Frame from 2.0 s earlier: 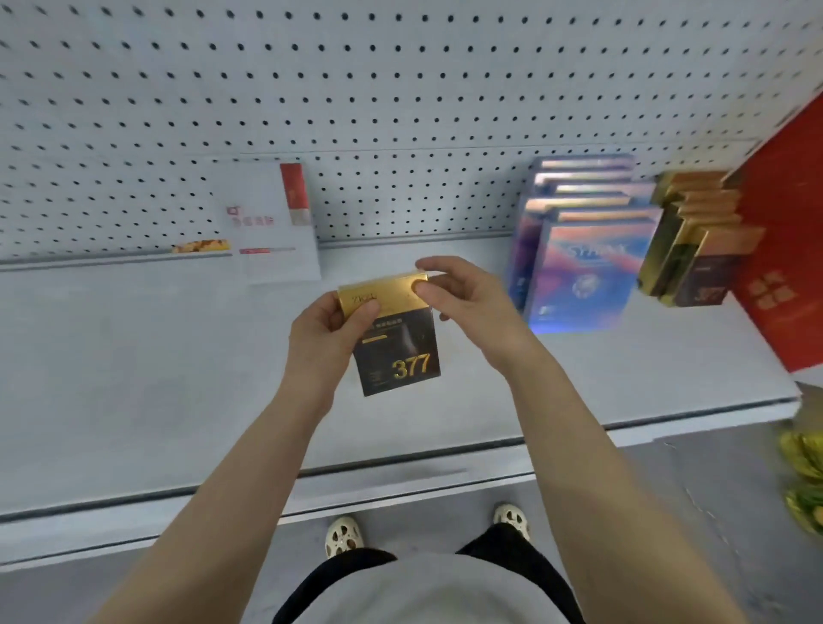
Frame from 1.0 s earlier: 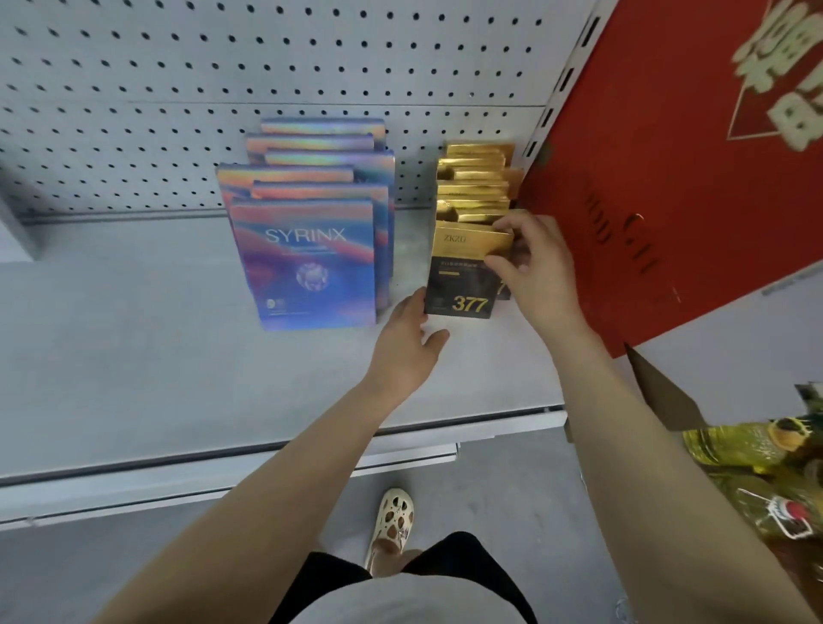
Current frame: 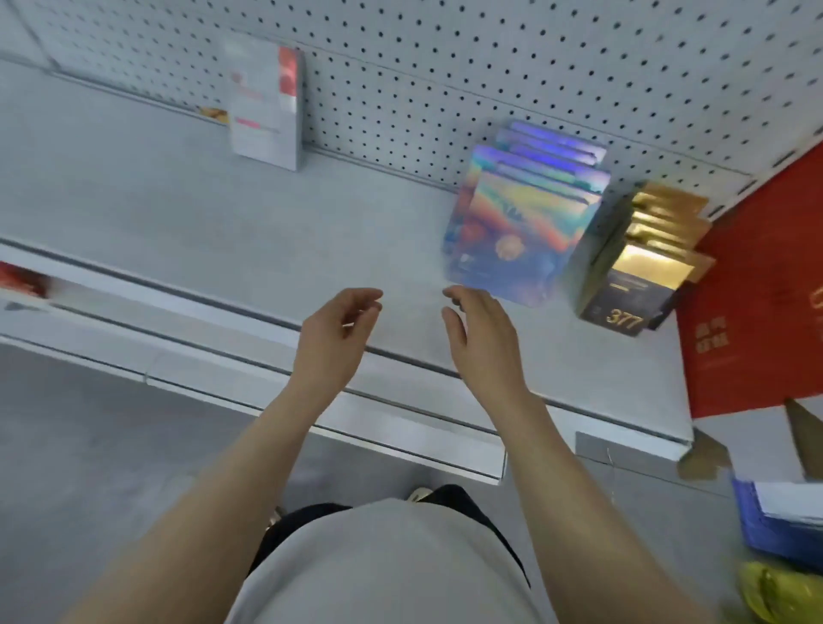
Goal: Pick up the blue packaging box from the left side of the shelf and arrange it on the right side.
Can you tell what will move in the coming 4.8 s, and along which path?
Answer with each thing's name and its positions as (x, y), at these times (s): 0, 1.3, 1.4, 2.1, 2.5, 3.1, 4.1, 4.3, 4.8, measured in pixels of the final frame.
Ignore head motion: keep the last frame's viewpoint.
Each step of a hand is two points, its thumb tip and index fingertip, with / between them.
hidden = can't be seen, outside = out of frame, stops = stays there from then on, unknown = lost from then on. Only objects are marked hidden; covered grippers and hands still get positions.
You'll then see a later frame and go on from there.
white box with red corner: hidden outside outside outside outside outside outside outside (90, 189)
left hand: (373, 310)/(381, 296) outside outside outside outside outside outside outside outside
right hand: (450, 312)/(448, 295) outside outside outside outside outside outside outside (105, 186)/(129, 196)

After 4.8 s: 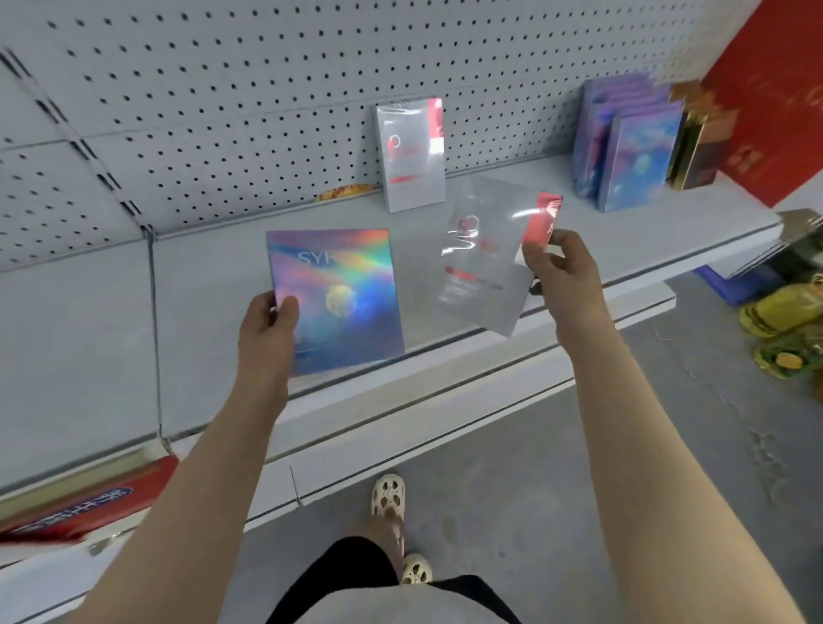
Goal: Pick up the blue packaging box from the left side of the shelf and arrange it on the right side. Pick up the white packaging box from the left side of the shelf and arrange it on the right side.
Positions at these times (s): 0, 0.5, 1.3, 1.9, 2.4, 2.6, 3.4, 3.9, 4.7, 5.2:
white box with red corner: (496, 256) (446, 175) (432, 160) (427, 164) (427, 164) (427, 164) (427, 164) (427, 164) hidden hidden
iridescent blue SYRINX box: (337, 300) (363, 218) (405, 209) (557, 213) (689, 170) (678, 159) (677, 153) (674, 166) hidden hidden
left hand: (288, 300)/(293, 294) (318, 232)/(324, 230) (359, 231)/(358, 232) (508, 219)/(506, 220) (627, 215)/(621, 199) (625, 211)/(612, 193) (616, 204)/(600, 189) (518, 329)/(506, 315) outside outside
right hand: (529, 240)/(533, 242) (472, 160)/(476, 142) (451, 149)/(456, 107) (550, 187)/(539, 172) (679, 157)/(677, 138) (666, 150)/(660, 130) (658, 148)/(653, 119) (550, 275)/(534, 267) (89, 572)/(61, 560) outside

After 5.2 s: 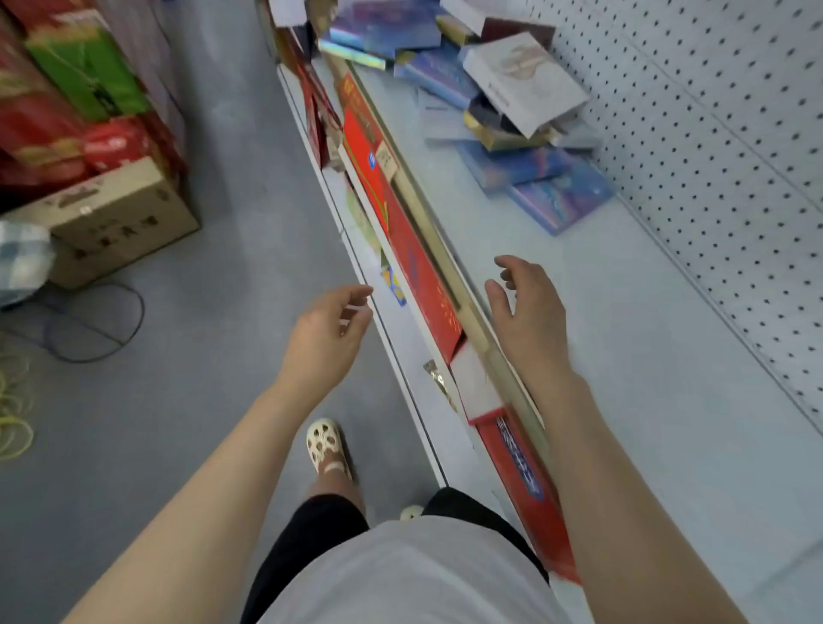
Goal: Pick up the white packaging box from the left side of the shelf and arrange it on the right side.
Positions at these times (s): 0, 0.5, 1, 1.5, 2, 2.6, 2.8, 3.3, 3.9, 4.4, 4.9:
white Marubi box with rose-gold bottle picture: (525, 81) (499, 38) (513, 22) (543, 17) outside outside outside (537, 10) (535, 127) (528, 566) outside
white Marubi box with rose-gold bottle picture: (495, 13) (495, 13) (495, 13) (492, 9) (497, 39) (515, 22) outside (506, 14) (526, 97) (581, 367) outside
left hand: (364, 308)/(372, 291) (379, 101)/(388, 89) (470, 64)/(483, 50) (483, 35)/(485, 24) (475, 14)/outside outside outside outside (485, 41)/(497, 38) (554, 288)/(568, 295) (753, 591)/(776, 574)
right hand: (495, 284)/(496, 262) (522, 100)/(555, 89) (538, 78)/(559, 110) (590, 47)/(594, 70) (581, 39)/(595, 40) (566, 36)/(589, 30) (581, 1)/outside (545, 62)/(618, 23) (579, 161)/(599, 175) outside outside

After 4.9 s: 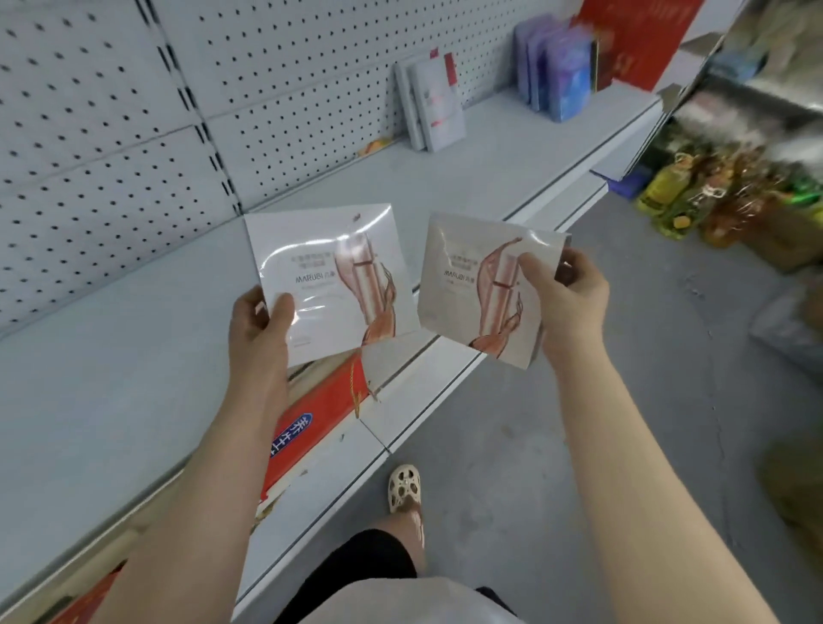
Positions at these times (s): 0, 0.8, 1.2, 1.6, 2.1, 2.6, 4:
white Marubi box with rose-gold bottle picture: (489, 288) (377, 139) (328, 148) (323, 155) (303, 148) stops
white Marubi box with rose-gold bottle picture: (331, 280) (313, 171) (321, 175) (331, 174) (356, 162) (352, 150) hidden
left hand: (287, 298)/(275, 284) (281, 196)/(270, 197) (297, 202)/(284, 202) (306, 200)/(292, 202) (326, 190)/(314, 191) (349, 196)/(317, 189) outside
right hand: (524, 259)/(538, 253) (392, 101)/(398, 87) (346, 104)/(349, 92) (343, 109)/(346, 96) (353, 117)/(345, 108) (358, 128)/(350, 105) (114, 560)/(84, 551)

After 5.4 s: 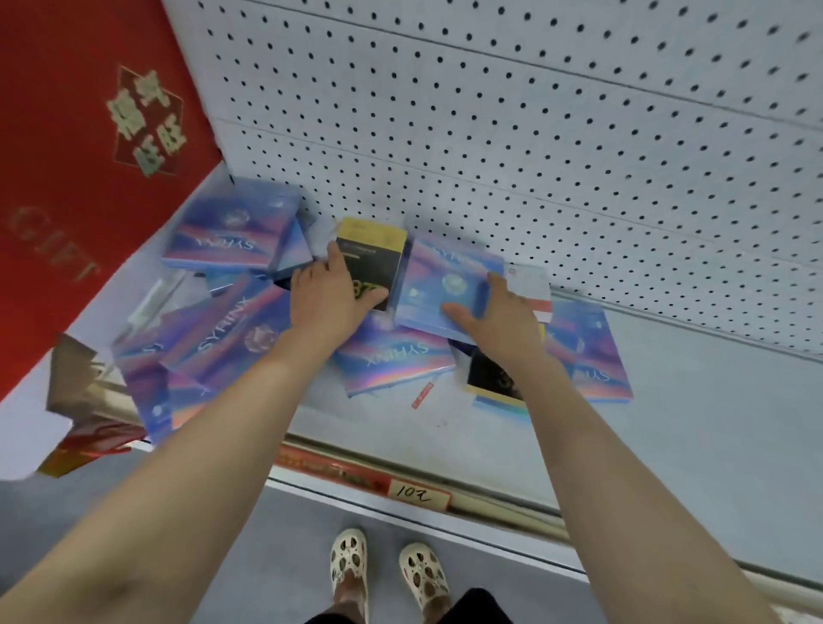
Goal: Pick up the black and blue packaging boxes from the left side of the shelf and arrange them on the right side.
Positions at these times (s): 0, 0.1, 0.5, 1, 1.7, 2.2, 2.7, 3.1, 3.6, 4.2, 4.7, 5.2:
black and gold 377 box: (368, 261) (369, 259) (396, 250) (543, 382) outside outside outside outside outside outside outside outside
iridescent blue SYRINX box: (449, 288) (441, 285) (480, 286) (682, 494) outside outside outside outside outside outside outside outside
left hand: (383, 288)/(328, 242) (384, 288)/(327, 238) (380, 251)/(369, 229) (515, 373)/(526, 360) outside outside outside outside outside outside outside outside
right hand: (447, 306)/(490, 278) (444, 299)/(497, 261) (520, 275)/(521, 292) (730, 486)/(720, 494) outside outside outside outside outside outside outside outside

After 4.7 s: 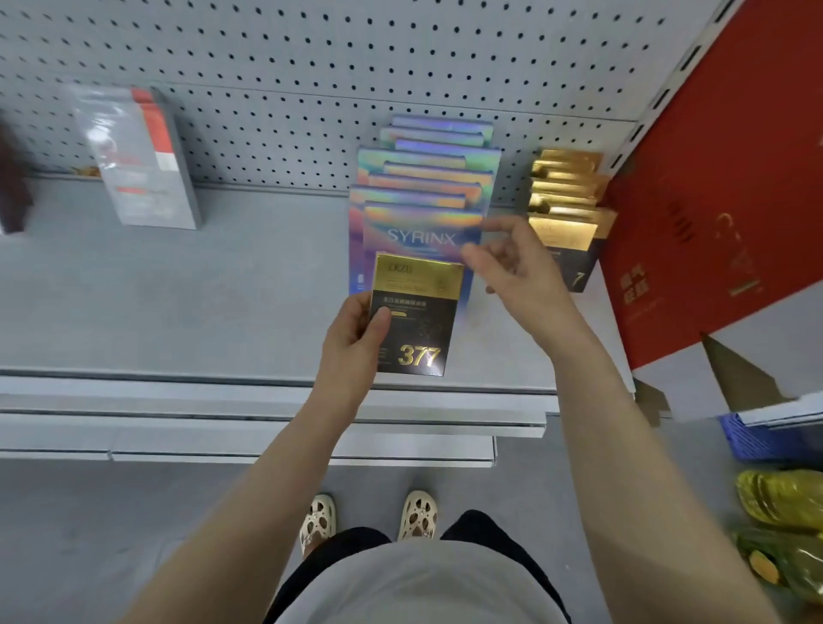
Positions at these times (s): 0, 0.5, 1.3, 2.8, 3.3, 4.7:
black and gold 377 box: (414, 314) (546, 296) (545, 275) hidden hidden hidden
iridescent blue SYRINX box: (419, 247) (417, 264) (417, 264) hidden hidden hidden
left hand: (383, 310)/(390, 302) (527, 325)/(523, 290) (516, 312)/(508, 274) outside outside outside
right hand: (465, 251)/(478, 234) (571, 270)/(573, 254) (566, 269)/(576, 231) outside outside outside

